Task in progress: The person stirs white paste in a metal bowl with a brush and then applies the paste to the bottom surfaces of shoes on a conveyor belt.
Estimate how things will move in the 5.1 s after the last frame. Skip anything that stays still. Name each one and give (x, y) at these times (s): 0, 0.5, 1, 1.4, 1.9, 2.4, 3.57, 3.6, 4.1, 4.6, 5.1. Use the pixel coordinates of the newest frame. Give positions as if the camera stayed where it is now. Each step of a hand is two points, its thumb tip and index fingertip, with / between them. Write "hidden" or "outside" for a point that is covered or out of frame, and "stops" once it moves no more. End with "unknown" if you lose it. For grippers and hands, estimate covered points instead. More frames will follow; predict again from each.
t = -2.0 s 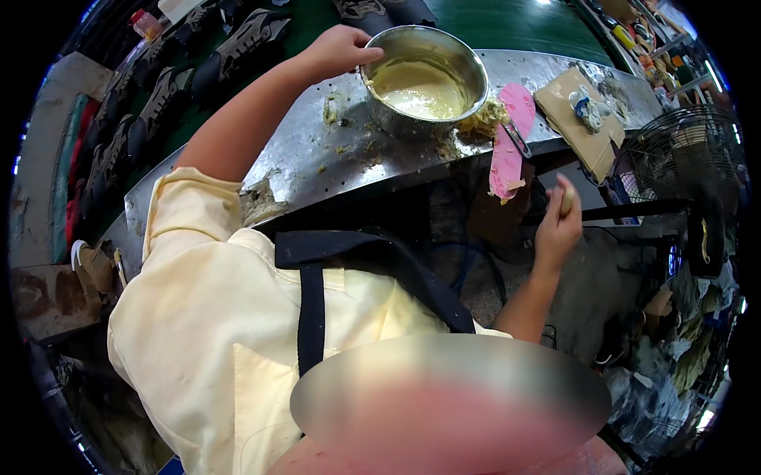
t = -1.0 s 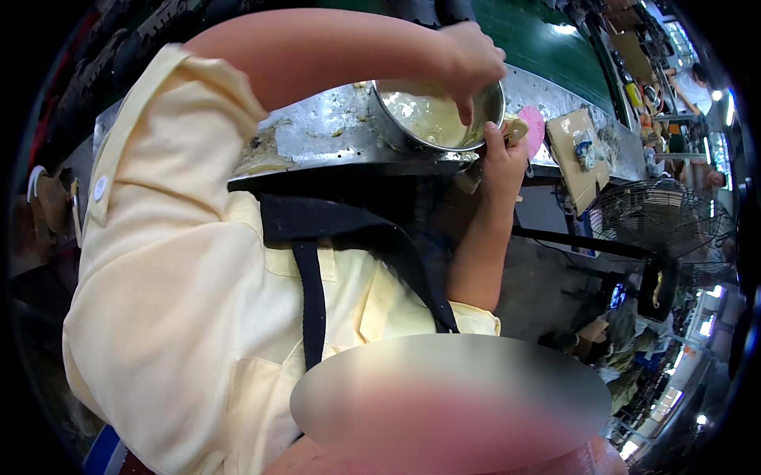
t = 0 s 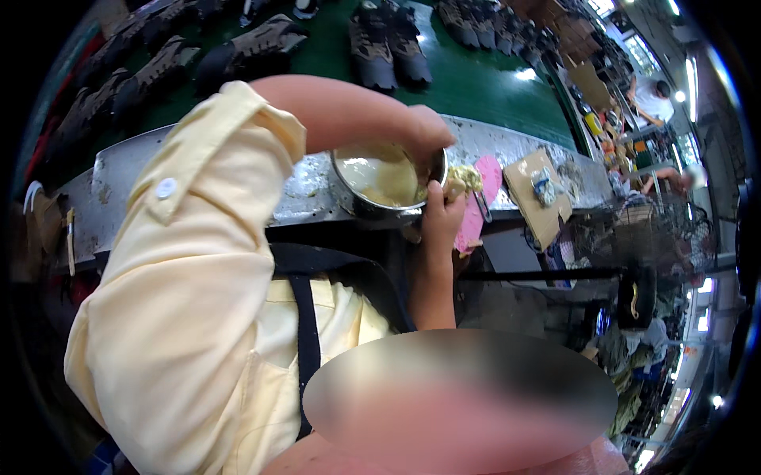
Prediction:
metal bowl: (388, 176) (389, 173) (390, 176) (388, 174) (391, 172) (383, 169) (384, 161) (382, 163) (381, 162) (372, 164) (388, 155)
wooden-handled brush: (452, 192) (454, 193) (458, 193) (457, 191) (459, 193) (457, 190) (464, 202) (465, 205) (418, 206) (405, 193) (478, 148)
yellowish piece of dried paste skin: hidden hidden hidden hidden (422, 176) (393, 178) (391, 136) (392, 137) (398, 130) (386, 118) (410, 123)
left hand: (418, 177)/(435, 149) (424, 150)/(448, 145) (421, 156)/(451, 148) (413, 146)/(452, 149) (417, 153)/(419, 153) (377, 158)/(390, 164) (398, 99)/(402, 96) (398, 102)/(403, 100) (407, 77)/(404, 74) (395, 71)/(392, 66) (391, 101)/(391, 99)
right hand: (434, 182)/(438, 184) (438, 183)/(440, 186) (438, 185)/(437, 187) (439, 182)/(438, 187) (438, 185)/(440, 187) (436, 183)/(438, 190) (440, 183)/(448, 189) (441, 185)/(448, 190) (403, 205)/(414, 200) (394, 184)/(407, 185) (440, 133)/(447, 138)

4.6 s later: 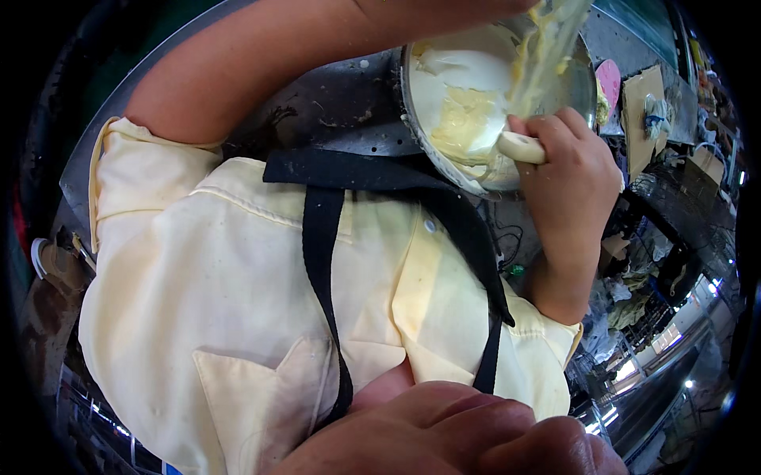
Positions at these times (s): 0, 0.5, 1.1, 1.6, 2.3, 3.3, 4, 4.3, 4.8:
metal bowl: (490, 104) (531, 114) (531, 114) (531, 114) (531, 114) (531, 114) (531, 114) (531, 114) (539, 103)
wooden-handled brush: (529, 150) (672, 216) hidden (696, 154) (644, 153) (556, 194) (524, 195) (561, 182) (527, 212)
yellowish piece of dried paste skin: (547, 47) (598, 87) (634, 65) (627, 85) (625, 89) (545, 140) (498, 114) (507, 101) (489, 33)
left hand: outside (575, 25)/(577, 21) (499, 120)/(556, 144) (534, 88)/(554, 87) unknown
right hand: (514, 128)/(533, 136) (633, 126)/(641, 144) unknown

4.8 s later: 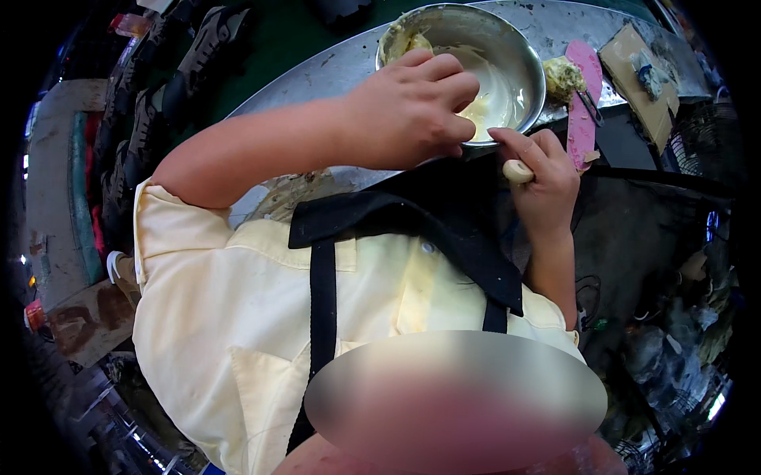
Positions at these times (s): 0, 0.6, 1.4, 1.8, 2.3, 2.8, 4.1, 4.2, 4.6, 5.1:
metal bowl: (471, 74) (469, 77) (467, 75) (470, 74) (453, 73) (448, 74) (437, 75) (442, 70) stops
wooden-handled brush: (520, 171) (529, 161) (528, 163) (529, 162) (517, 154) (506, 151) (498, 147) (496, 147) (487, 141) (489, 146)
yellowish piece of dried paste skin: (407, 45) (420, 51) (407, 64) (403, 68) (380, 74) (380, 77) (360, 59) (367, 48) (390, 68) (376, 66)
left hand: (449, 149)/(451, 138) (407, 56)/(400, 49) (406, 52)/(397, 42) (427, 28)/(442, 23) (394, 34)/(396, 26) (372, 42)/(374, 38) (362, 23)/(340, 30) (348, 31)/(339, 26) (378, 84)/(376, 81) (351, 27)/(346, 17)
right hand: (504, 152)/(498, 134) (516, 147)/(504, 129) (509, 152)/(499, 135) (503, 148)/(501, 133) (486, 139)/(494, 128) (486, 136)/(485, 128) (471, 135)/(483, 124) (469, 132)/(484, 123) (468, 127)/(476, 119) (460, 127)/(476, 124)

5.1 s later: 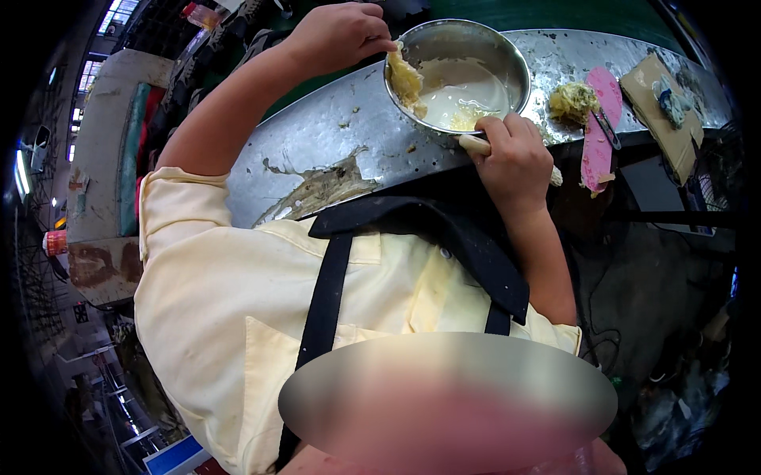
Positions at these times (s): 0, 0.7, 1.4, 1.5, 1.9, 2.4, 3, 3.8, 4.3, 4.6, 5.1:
yellowish piece of dried paste skin: (404, 78) (405, 85) (416, 75) (413, 82) (412, 94) (446, 62) (421, 88) (422, 80) (427, 41) (463, 39) (437, 76)
left hand: (385, 43)/(382, 36) (400, 59)/(399, 52) (417, 49)/(412, 43) (401, 65)/(403, 57) (404, 76)/(402, 65) (448, 22)/(433, 29) (411, 118)/(421, 106) (415, 78)/(396, 69) outside outside (435, 71)/(434, 62)

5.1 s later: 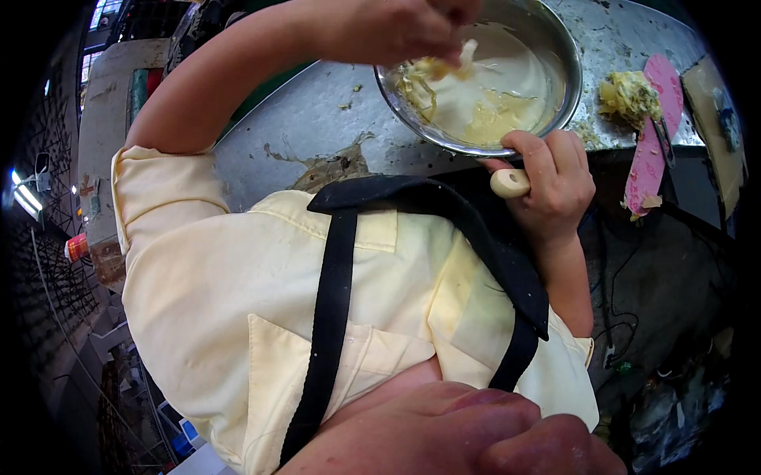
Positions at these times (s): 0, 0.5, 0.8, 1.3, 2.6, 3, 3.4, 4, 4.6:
wooden-handled brush: (515, 183) (516, 189) (517, 189) (519, 186) (558, 230) (574, 243) (582, 255) (592, 255) (588, 250)
yellowish piece of dried paste skin: (447, 64) (427, 103) (433, 99) (444, 91) (496, 45) outside (557, 35) (648, 96) (634, 95)
left hand: (444, 57)/(441, 44) (426, 89)/(425, 82) (430, 85)/(428, 78) (444, 65)/(435, 55) (483, 12)/(479, 6) outside outside (643, 69)/(642, 59) (598, 59)/(594, 37)
right hand: (492, 155)/(515, 143) (490, 159)/(513, 144) (492, 157)/(513, 141) (492, 155)/(516, 141) (544, 185)/(558, 174) (565, 207)/(571, 202) (576, 223)/(580, 220) (589, 231)/(594, 229) (584, 228)/(588, 224)

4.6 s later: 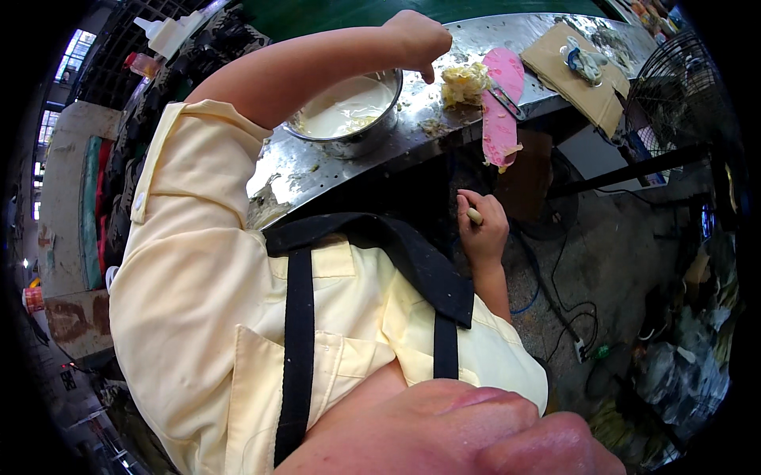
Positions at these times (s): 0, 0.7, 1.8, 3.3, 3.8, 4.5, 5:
metal bowl: (345, 107) (345, 107) (345, 107) (343, 94) (338, 100) (331, 59) (326, 57)
wooden-handled brush: (474, 216) (466, 220) (496, 168) (426, 42) (363, 64) (450, 49) (424, 32)
left hand: (432, 69)/(426, 55) (212, 109)/(226, 115) (254, 111)/(265, 129) (294, 97)/(295, 116) (270, 99)/(280, 105) (294, 87)/(313, 81) (295, 79)/(311, 74)
right hand: (462, 199)/(465, 194) (454, 206)/(455, 201) (506, 142)/(508, 157) (443, 18)/(444, 31) (352, 65)/(359, 60) (489, 48)/(471, 48) (460, 31)/(447, 34)

